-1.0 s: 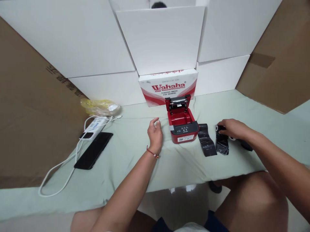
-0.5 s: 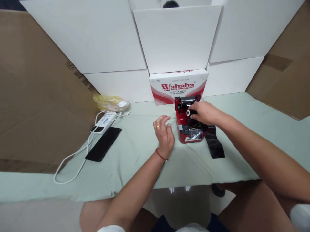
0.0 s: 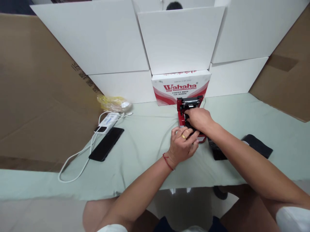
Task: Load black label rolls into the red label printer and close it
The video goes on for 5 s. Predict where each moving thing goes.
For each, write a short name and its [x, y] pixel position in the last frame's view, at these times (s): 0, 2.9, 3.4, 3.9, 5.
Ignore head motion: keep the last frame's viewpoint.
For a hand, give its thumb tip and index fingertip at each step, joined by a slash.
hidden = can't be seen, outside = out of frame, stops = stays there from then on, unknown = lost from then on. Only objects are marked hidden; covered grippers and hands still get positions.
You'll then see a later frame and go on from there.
glossy black label roll with long tail: [217, 152] [217, 152] [225, 136] [190, 127] [195, 124]
glossy black label roll with crinkled tail: [189, 124] [237, 141] stops
left hand: [196, 141]/[200, 133] [182, 127]/[179, 117] [182, 126]/[179, 117] [182, 127]/[177, 116] [184, 95]/[185, 97]
right hand: [189, 117]/[186, 116] [227, 130]/[222, 127] [216, 129]/[213, 122] [188, 119]/[185, 117] [201, 143]/[193, 133]

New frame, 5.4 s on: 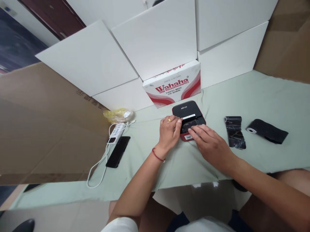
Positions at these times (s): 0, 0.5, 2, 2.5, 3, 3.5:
glossy black label roll with long tail: hidden hidden [226, 129] [220, 144] stops
glossy black label roll with crinkled tail: [235, 131] [235, 131] [235, 131] [234, 130] [188, 122] [180, 120]
left hand: [181, 121]/[185, 123] [177, 125]/[169, 107] [176, 122]/[174, 111] [176, 123]/[174, 110] [172, 127]/[171, 119] [191, 135]/[194, 127]
right hand: [199, 140]/[189, 131] [201, 140]/[188, 131] [223, 120]/[219, 115] [237, 124]/[232, 121] [190, 114]/[185, 111] [187, 116]/[184, 113]

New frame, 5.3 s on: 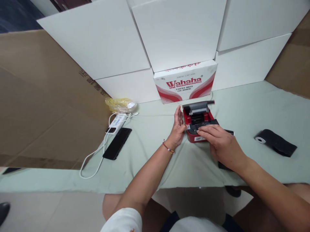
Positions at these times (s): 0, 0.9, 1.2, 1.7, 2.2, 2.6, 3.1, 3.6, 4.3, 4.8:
glossy black label roll with crinkled tail: [198, 121] [239, 128] [246, 150] stops
matte black label roll: [276, 142] [276, 142] [276, 142] [278, 148] [224, 141] [202, 123] [195, 120] [198, 125] hidden hidden
left hand: [189, 123]/[179, 106] [187, 123]/[183, 109] [188, 124]/[184, 109] [189, 122]/[185, 110] [187, 123]/[183, 111] [199, 139]/[202, 126] [201, 137]/[205, 128] [204, 136]/[209, 128] [203, 136]/[209, 130] [186, 124]/[181, 113]
right hand: [213, 139]/[194, 134] [244, 121]/[238, 117] [262, 120]/[253, 119] [273, 140]/[263, 135] [219, 130]/[212, 126] [201, 117]/[194, 113] [199, 114]/[197, 113] [192, 113]/[187, 111] [212, 123]/[196, 119] [222, 139]/[201, 132]

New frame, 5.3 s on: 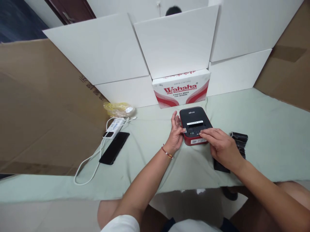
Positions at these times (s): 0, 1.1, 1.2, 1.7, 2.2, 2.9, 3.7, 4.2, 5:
glossy black label roll with long tail: [220, 165] [220, 165] [220, 165] [220, 152] [206, 127] [191, 128] [196, 124] stops
matte black label roll: hidden [210, 122] [234, 125] [244, 118] stops
left hand: [184, 129]/[175, 111] [186, 128]/[180, 115] [186, 128]/[181, 114] [186, 127]/[180, 114] [186, 127]/[180, 115] [186, 127]/[180, 115] [181, 95]/[180, 89] [195, 117]/[196, 120] [187, 128]/[176, 107]
right hand: [213, 141]/[197, 135] [215, 115]/[212, 112] [239, 119]/[235, 115] [220, 135]/[217, 132] [205, 116]/[199, 109] [193, 120]/[188, 119] [203, 144]/[196, 134] [204, 145]/[197, 135] [208, 146]/[198, 136]

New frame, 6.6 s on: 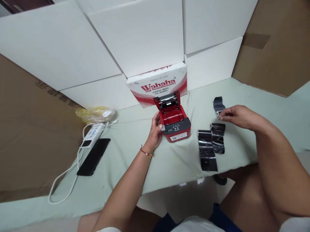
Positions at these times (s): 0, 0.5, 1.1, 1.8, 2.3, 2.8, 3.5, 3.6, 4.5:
red label printer with hinged black lid: [173, 118] [173, 118] [173, 118] [165, 118] [167, 121] [167, 122] [168, 122] [169, 121] [169, 118]
glossy black label roll with crinkled tail: [218, 137] [197, 129] [173, 119] [168, 121] hidden hidden [169, 124] [169, 124] [229, 138]
left hand: [162, 124]/[160, 112] [162, 124]/[160, 112] [158, 125]/[155, 115] [181, 138]/[184, 127] [180, 141]/[182, 129] [163, 132]/[156, 121] [164, 130]/[153, 112] [164, 128]/[155, 113] [164, 127]/[161, 117]

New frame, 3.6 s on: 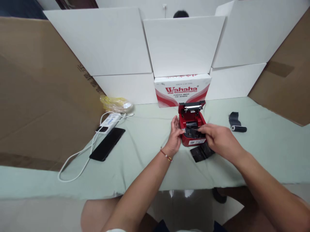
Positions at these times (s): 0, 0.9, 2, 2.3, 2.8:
glossy black label roll with long tail: [201, 152] [201, 152] [195, 126] [192, 123] [195, 125]
glossy black label roll with crinkled tail: [192, 128] [247, 153] [274, 151] stops
left hand: [184, 130]/[176, 114] [183, 129]/[180, 119] [184, 132]/[184, 125] [196, 142]/[202, 136] [194, 139]/[199, 135]
right hand: [206, 131]/[196, 129] [245, 139]/[236, 135] [193, 119]/[191, 120] [187, 120]/[188, 118] [193, 105]/[188, 102]

